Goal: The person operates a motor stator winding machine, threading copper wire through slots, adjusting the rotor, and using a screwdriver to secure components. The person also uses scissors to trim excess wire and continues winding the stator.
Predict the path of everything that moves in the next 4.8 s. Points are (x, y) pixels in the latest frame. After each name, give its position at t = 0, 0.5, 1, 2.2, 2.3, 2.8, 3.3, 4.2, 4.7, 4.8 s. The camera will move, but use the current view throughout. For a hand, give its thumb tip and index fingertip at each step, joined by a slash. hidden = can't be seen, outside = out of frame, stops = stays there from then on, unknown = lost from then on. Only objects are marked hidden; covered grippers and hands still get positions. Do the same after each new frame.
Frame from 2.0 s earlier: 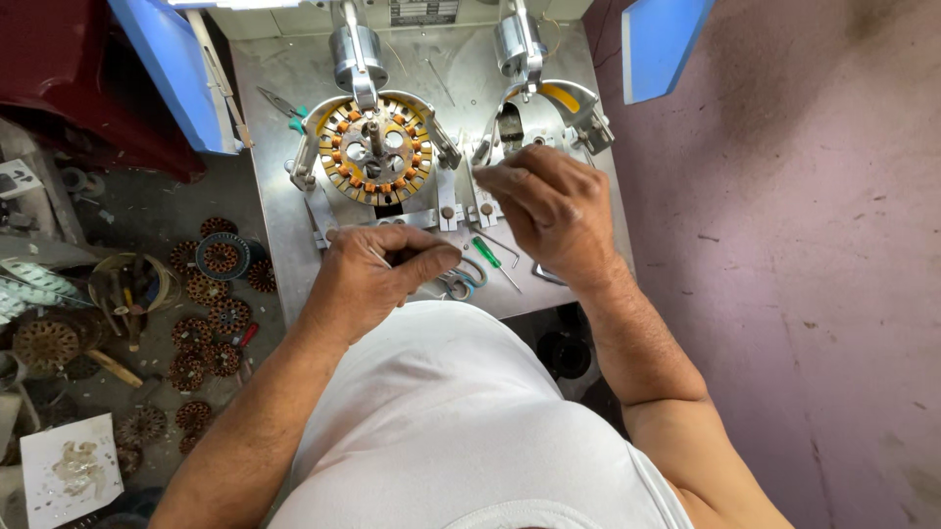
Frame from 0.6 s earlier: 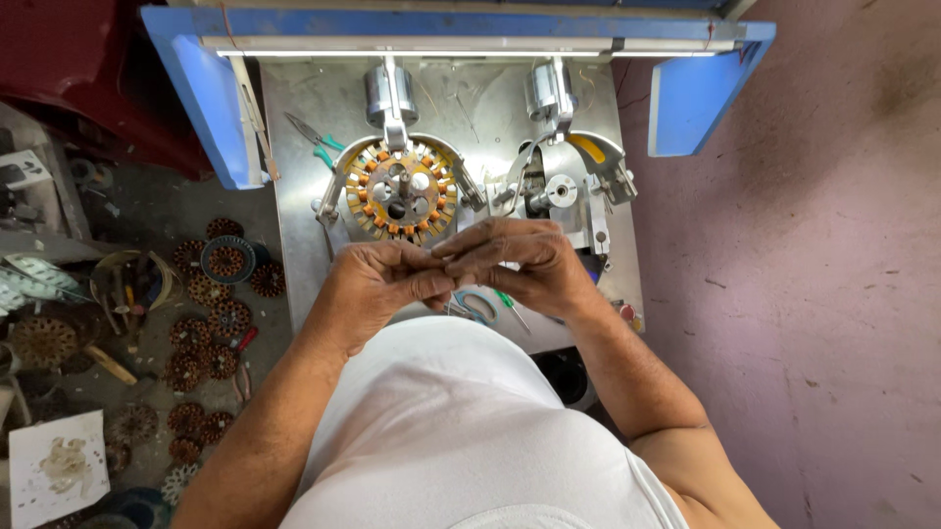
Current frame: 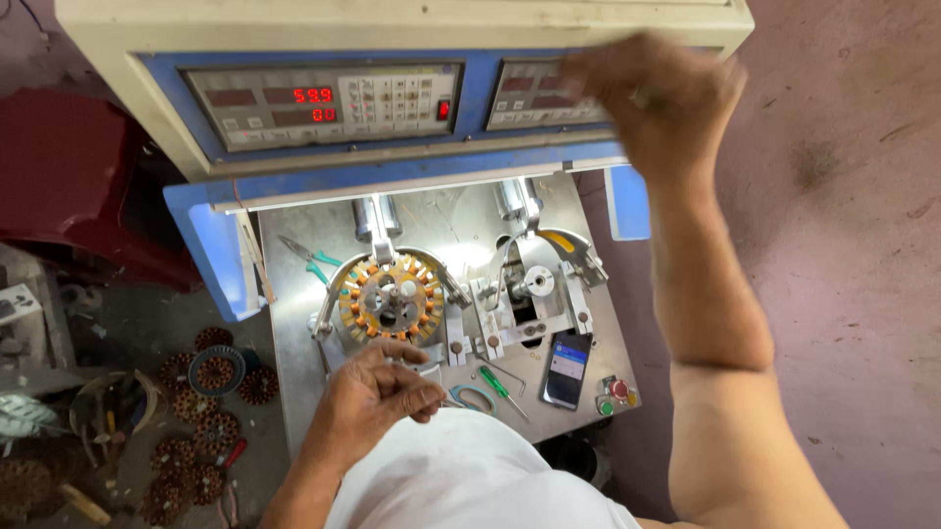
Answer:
thin white wire sleeve: hidden hidden (431, 378) (414, 250) (415, 248) (408, 245) (446, 327) stops
left hand: (432, 389)/(423, 360) (414, 405)/(411, 378) (421, 423)/(422, 393) (406, 252)/(414, 251) (406, 248)/(413, 249) (401, 240)/(409, 243) (402, 241)/(409, 243) stops

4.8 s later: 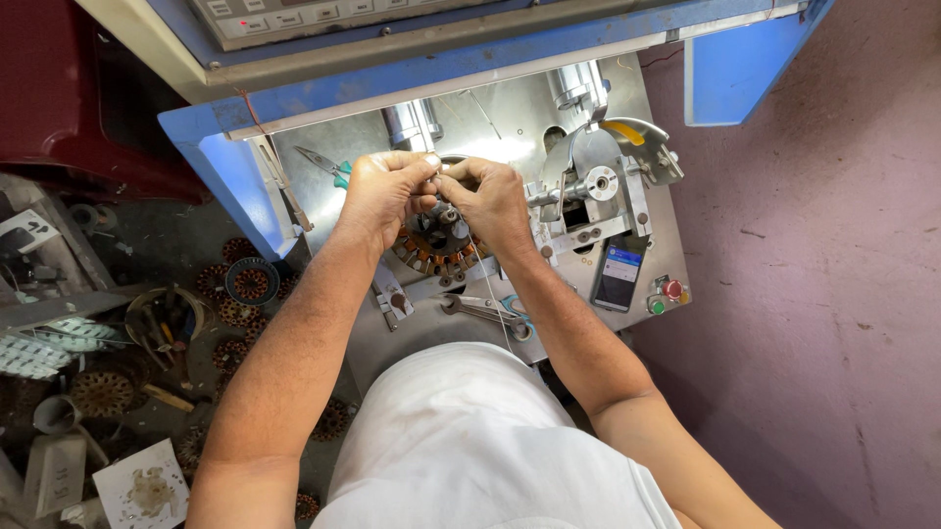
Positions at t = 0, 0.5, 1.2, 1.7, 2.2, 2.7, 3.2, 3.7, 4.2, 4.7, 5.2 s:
thin white wire sleeve: (482, 264) (487, 265) (482, 257) (473, 248) (484, 254) (409, 191) (403, 201) (472, 238) (475, 250) (474, 253) (476, 259)
left hand: (434, 161)/(437, 165) (426, 140)/(431, 148) (439, 155)/(435, 143) (429, 148)/(415, 134) (397, 143)/(396, 141) (378, 148)/(380, 148) (381, 152)/(373, 146) (408, 118)/(408, 100) (414, 108)/(402, 99) (416, 116)/(411, 105) (420, 111)/(411, 102)
right hand: (438, 180)/(443, 178) (435, 142)/(456, 144) (493, 121)/(496, 105) (476, 92)/(474, 80) (449, 76)/(449, 68) (367, 80)/(362, 111) (382, 75)/(370, 90) (413, 102)/(418, 92) (422, 111)/(420, 98) (427, 119)/(421, 103) (414, 137)/(415, 136)

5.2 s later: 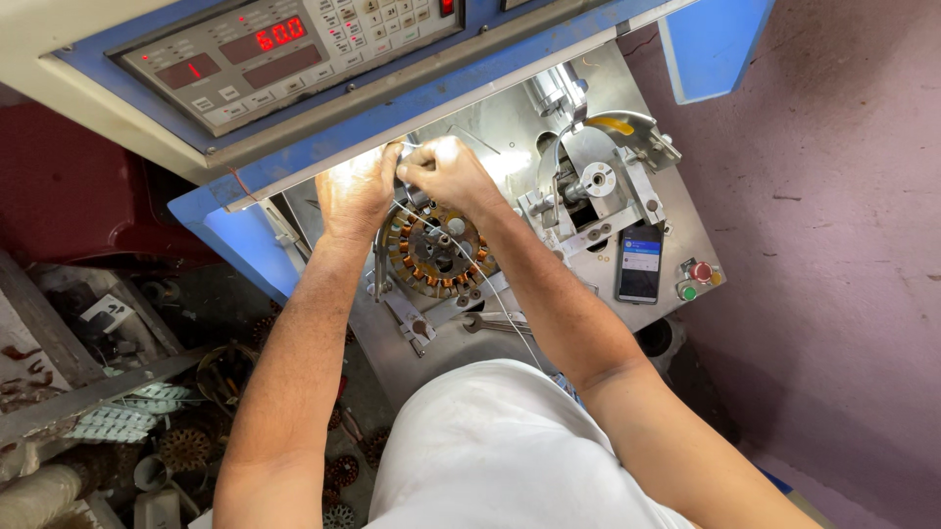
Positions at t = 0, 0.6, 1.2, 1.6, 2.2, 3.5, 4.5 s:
left hand: (399, 148)/(390, 142) (399, 155)/(400, 152) (408, 153)/(408, 150) (414, 161)/(408, 148) (410, 156)/(409, 153) (410, 156)/(409, 150) (410, 156)/(404, 141)
right hand: (400, 172)/(403, 171) (444, 166)/(445, 165) (423, 156)/(423, 146) (420, 149)/(426, 148) (419, 141)/(420, 139) (421, 170)/(425, 164) (423, 193)/(430, 191)

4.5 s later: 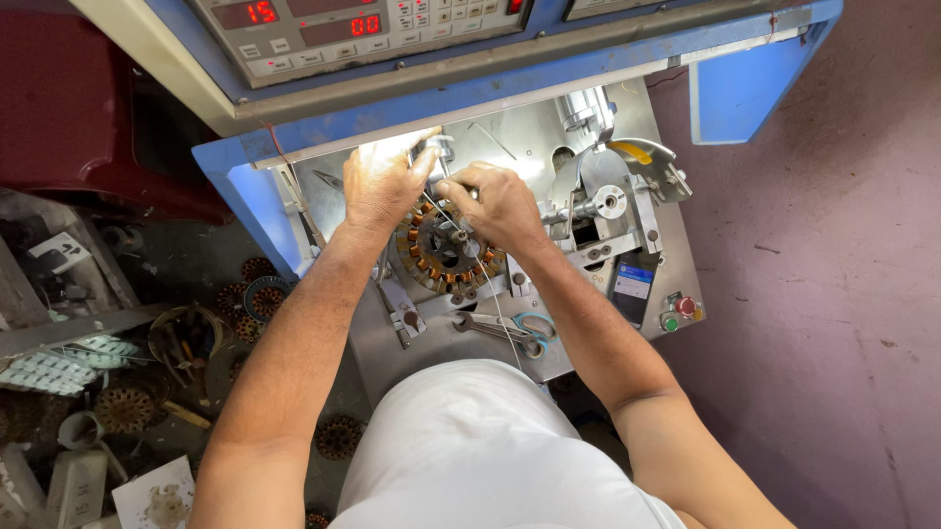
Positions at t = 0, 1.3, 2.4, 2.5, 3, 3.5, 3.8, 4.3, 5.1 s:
thin white wire sleeve: (484, 272) (458, 309) (550, 314) (543, 308) (502, 341) (490, 327) stops
left hand: (436, 150)/(433, 133) (419, 195)/(426, 199) (467, 372)/(470, 374) (463, 374)/(465, 377) (421, 397)/(420, 388) (409, 398)/(380, 407) (411, 418)/(397, 414) (423, 423)/(382, 393) (413, 428)/(387, 387)
right hand: (442, 189)/(447, 188) (500, 385)/(503, 378) (462, 306)/(456, 307) (453, 312)/(447, 312) (464, 292)/(462, 290) (461, 274)/(461, 272) (454, 286)/(453, 284) (459, 284)/(456, 282) (468, 288)/(464, 284)

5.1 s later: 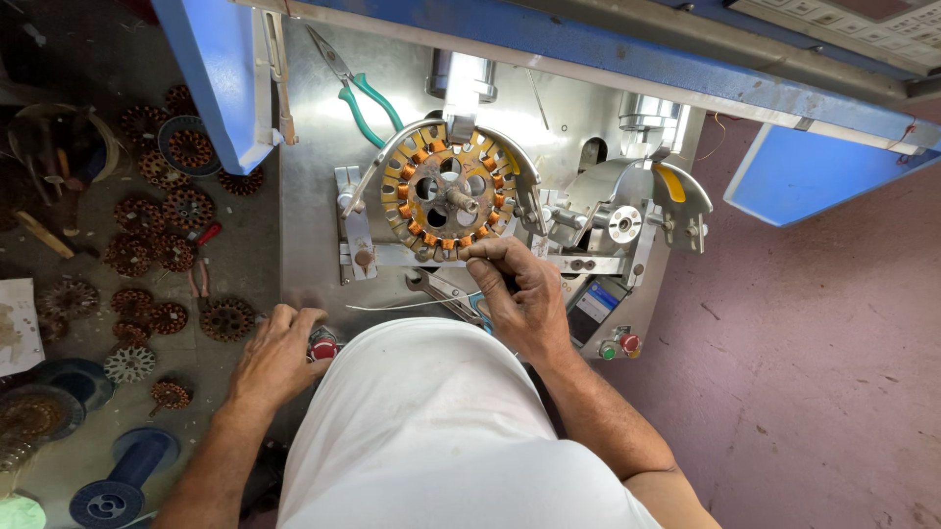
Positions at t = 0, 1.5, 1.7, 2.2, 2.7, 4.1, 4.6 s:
left hand: (336, 367)/(319, 314) (435, 159)/(434, 153) (431, 157)/(432, 164) (429, 164)/(428, 173) (435, 169)/(431, 164) (457, 246)/(459, 245) (446, 265)/(445, 265)
right hand: (471, 266)/(468, 258) (484, 265)/(480, 256) (484, 265)/(482, 256) (486, 265)/(482, 256) (486, 267)/(484, 257) (466, 298)/(462, 284) (501, 344)/(503, 333)

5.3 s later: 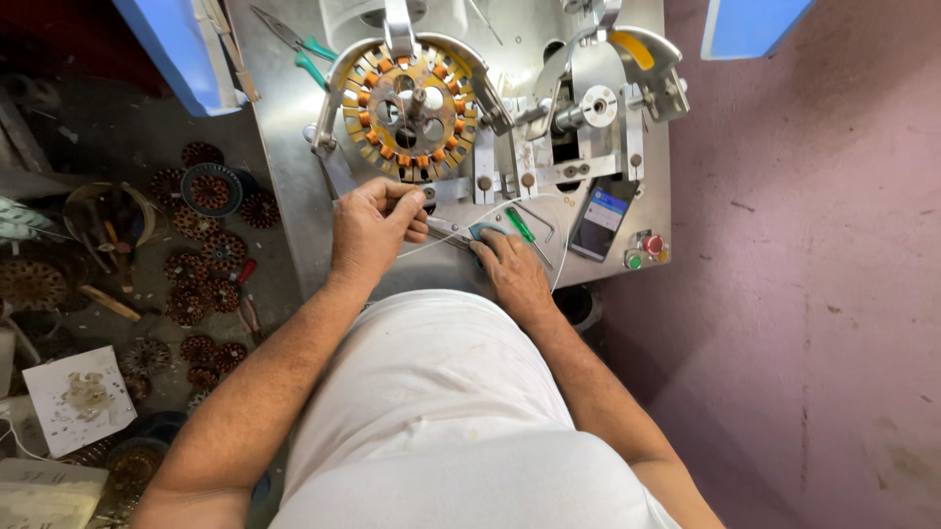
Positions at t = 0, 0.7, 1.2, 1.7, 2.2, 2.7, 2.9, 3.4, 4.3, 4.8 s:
blue-handled scissors: (465, 238) (466, 237) (469, 239) (531, 275) (514, 214) (489, 191) (504, 214) (479, 256) (456, 249) hidden
thin white wire sleeve: (507, 204) (507, 204) (507, 204) (507, 204) (507, 204) (507, 204) (507, 204) (507, 204) (458, 225) (468, 195)
left hand: (421, 191)/(421, 195) (423, 193)/(424, 198) (429, 201)/(431, 206) (427, 204)/(429, 211) (426, 204)/(425, 211) (420, 208)/(420, 216) (416, 224)/(414, 228) (385, 263)/(382, 257) (432, 292)/(427, 283) (434, 222)/(433, 210)
right hand: (486, 264)/(476, 244) (469, 274)/(465, 256) (492, 268)/(484, 240) (570, 299)/(537, 264) (530, 268)/(514, 210) (496, 234)/(490, 190) (512, 260)/(497, 207) (516, 273)/(473, 250) (463, 240)/(461, 230) (453, 238)/(451, 225)

